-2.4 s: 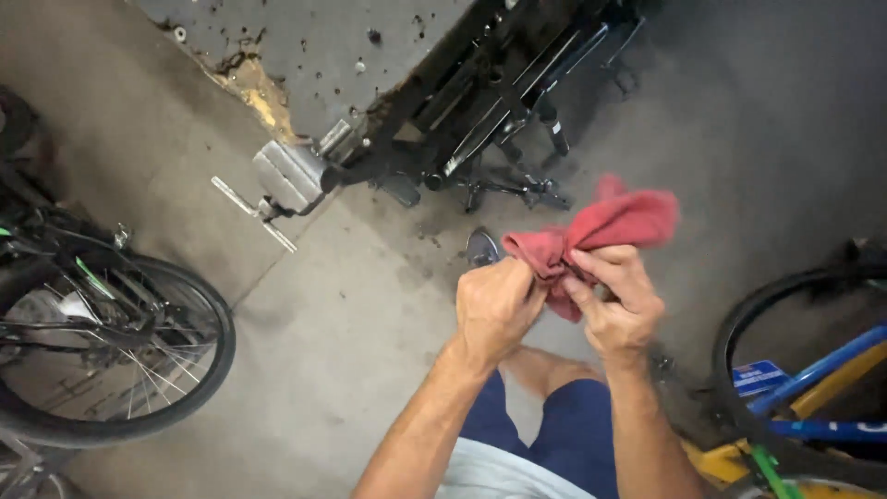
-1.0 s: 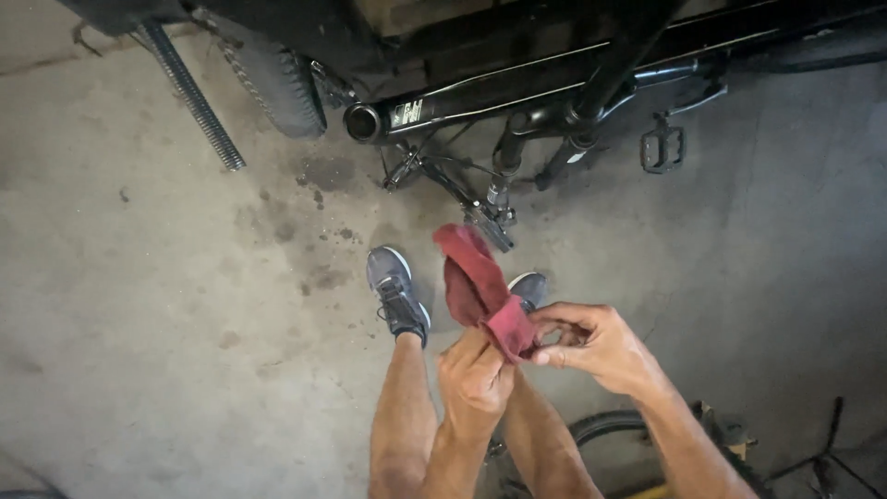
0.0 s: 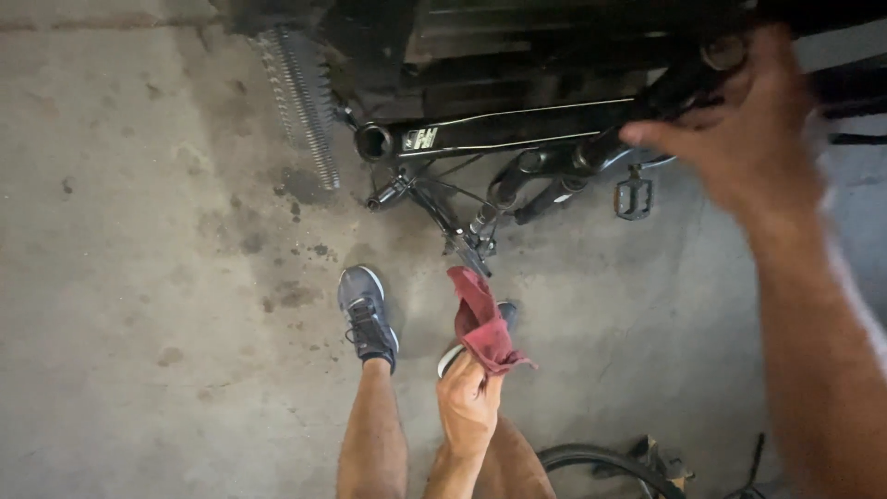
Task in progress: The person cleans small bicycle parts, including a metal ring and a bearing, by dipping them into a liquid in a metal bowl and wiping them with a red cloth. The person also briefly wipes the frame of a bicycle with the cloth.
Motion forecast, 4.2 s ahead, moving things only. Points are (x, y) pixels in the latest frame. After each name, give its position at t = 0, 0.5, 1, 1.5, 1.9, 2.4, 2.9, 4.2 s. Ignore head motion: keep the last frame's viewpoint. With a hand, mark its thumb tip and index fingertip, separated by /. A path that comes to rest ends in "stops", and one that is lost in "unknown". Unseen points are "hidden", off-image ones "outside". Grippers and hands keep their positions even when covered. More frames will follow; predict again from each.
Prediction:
metal headset ring: (721, 58) (588, 155) stops
left hand: (508, 356)/(500, 357) (495, 353)/(491, 365) (499, 355)/(490, 373) (500, 355)/(490, 376) (505, 356)/(493, 373) (506, 355)/(484, 383) (505, 356)/(496, 366) (507, 356)/(499, 354)
right hand: (627, 136)/(722, 37) (580, 172)/(612, 150) (577, 170)/(619, 169) (588, 171)/(619, 166) (579, 160)/(615, 165) (575, 175)/(615, 166) (578, 178)/(621, 149) (574, 173)/(605, 138)

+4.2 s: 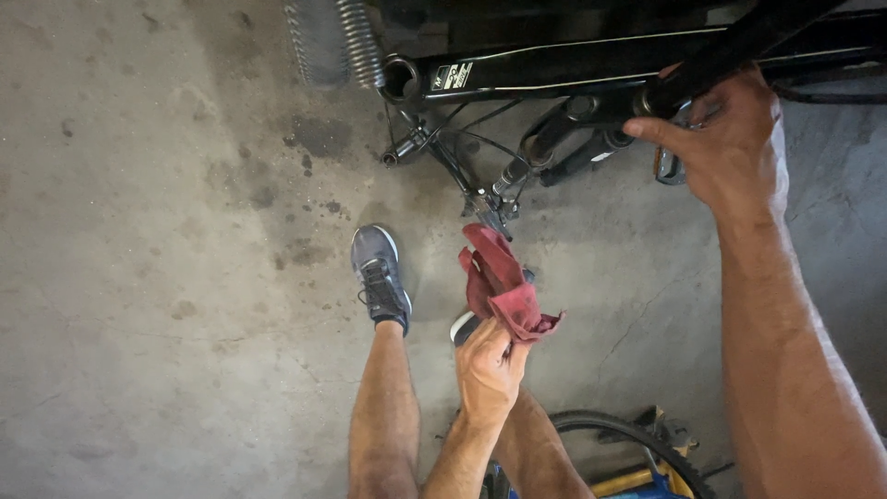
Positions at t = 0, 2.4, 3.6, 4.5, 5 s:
red wiping cloth: (503, 286) outside hidden hidden hidden
left hand: (534, 327)/(526, 325) outside unknown
right hand: (626, 126)/(667, 85) (392, 307)/(406, 234) unknown

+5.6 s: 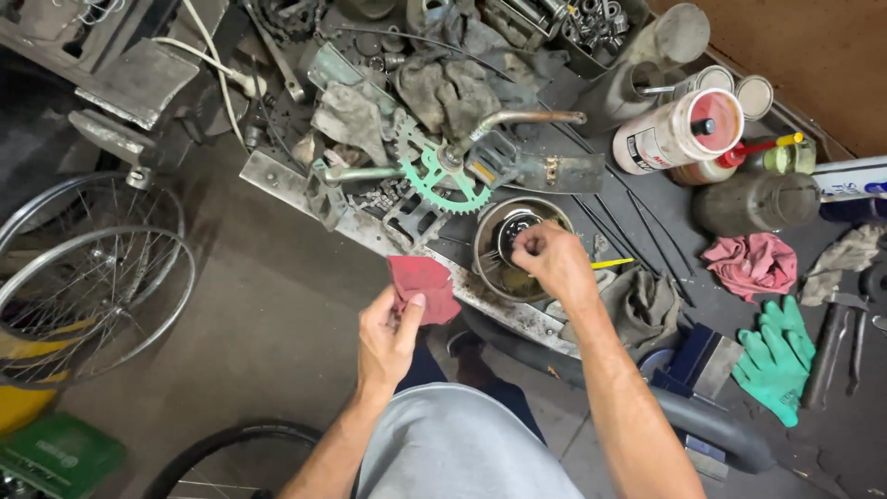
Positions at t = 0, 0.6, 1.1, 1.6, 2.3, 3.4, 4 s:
red wiping cloth: (423, 290) (467, 275) (461, 278) (434, 272) (428, 277) (427, 284) (430, 275)
small dark bearing ring: (525, 247) (503, 267) (486, 279) (460, 278) (421, 276) (417, 291) (426, 288)
left hand: (417, 299)/(419, 305) (467, 291)/(487, 284) (456, 286)/(448, 303) (410, 273)/(421, 303) (387, 285)/(399, 289) (404, 294)/(403, 322) (395, 291)/(416, 280)
right hand: (512, 252)/(518, 250) (495, 284)/(505, 280) (493, 287)/(490, 275) (483, 292)/(479, 264) (473, 290)/(469, 278) (434, 309)/(443, 291) (427, 302)/(438, 290)

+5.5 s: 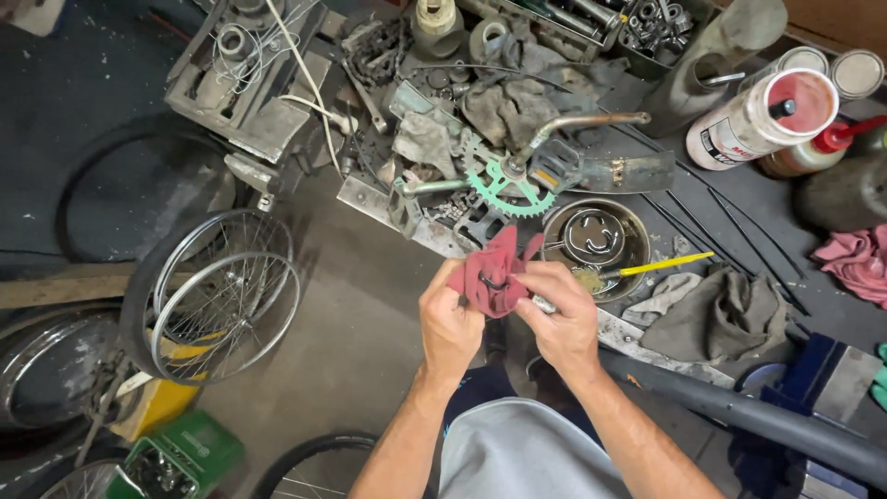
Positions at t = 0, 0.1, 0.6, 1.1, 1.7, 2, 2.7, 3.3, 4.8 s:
red wiping cloth: (493, 273) (494, 274) (505, 271) (495, 271) (481, 281) (479, 288) (483, 288) stops
small dark bearing ring: (493, 280) (494, 279) (501, 280) (492, 275) (490, 274) (490, 282) (493, 269) (509, 277) (504, 296)
left hand: (490, 267)/(491, 284) (489, 266)/(490, 283) (459, 280)/(485, 286) (480, 269)/(485, 294) (476, 276)/(476, 279) (468, 283)/(475, 281) (483, 276)/(483, 276) (502, 282)/(502, 279) (469, 299)/(492, 281)
right hand: (511, 294)/(515, 278) (512, 293)/(516, 278) (504, 290)/(510, 273) (504, 285)/(509, 271) (499, 273)/(494, 258) (495, 278)/(493, 276) (509, 277)/(508, 278) (515, 271)/(517, 276) (505, 296)/(510, 294)

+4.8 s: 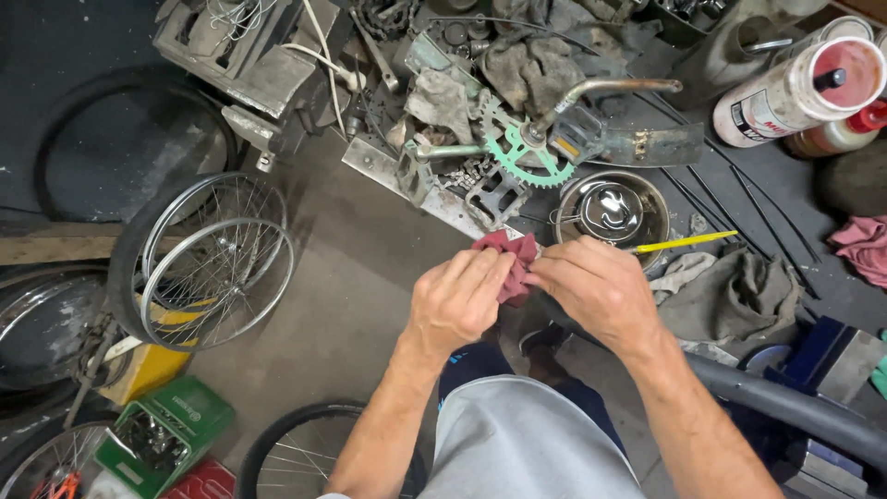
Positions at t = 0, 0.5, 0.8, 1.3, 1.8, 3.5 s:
red wiping cloth: (510, 262) (520, 277) (526, 275) (521, 268) (530, 272) hidden
small dark bearing ring: (527, 269) (533, 256) (537, 249) (535, 247) (539, 254) outside
left hand: (491, 272)/(514, 254) (521, 264)/(526, 251) (530, 261)/(533, 261) (520, 253)/(525, 250) (537, 266)/(536, 258) unknown
right hand: (527, 270)/(531, 268) (544, 256)/(538, 264) (553, 250)/(544, 257) (541, 252)/(547, 251) (558, 244)/(549, 259) outside

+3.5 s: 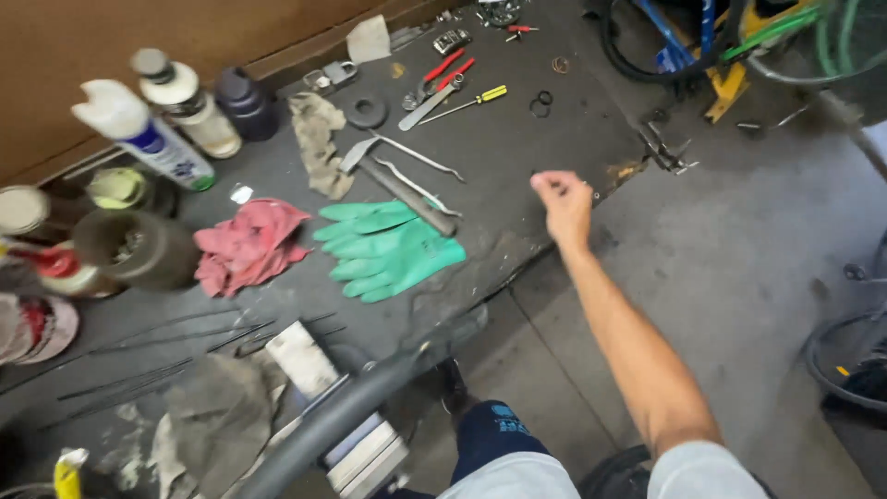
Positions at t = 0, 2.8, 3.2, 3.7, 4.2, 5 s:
right hand: (534, 178)/(539, 178) (458, 218)/(470, 226) (188, 471)/(152, 467) outside (121, 483)/(115, 472) (132, 483)/(131, 473)

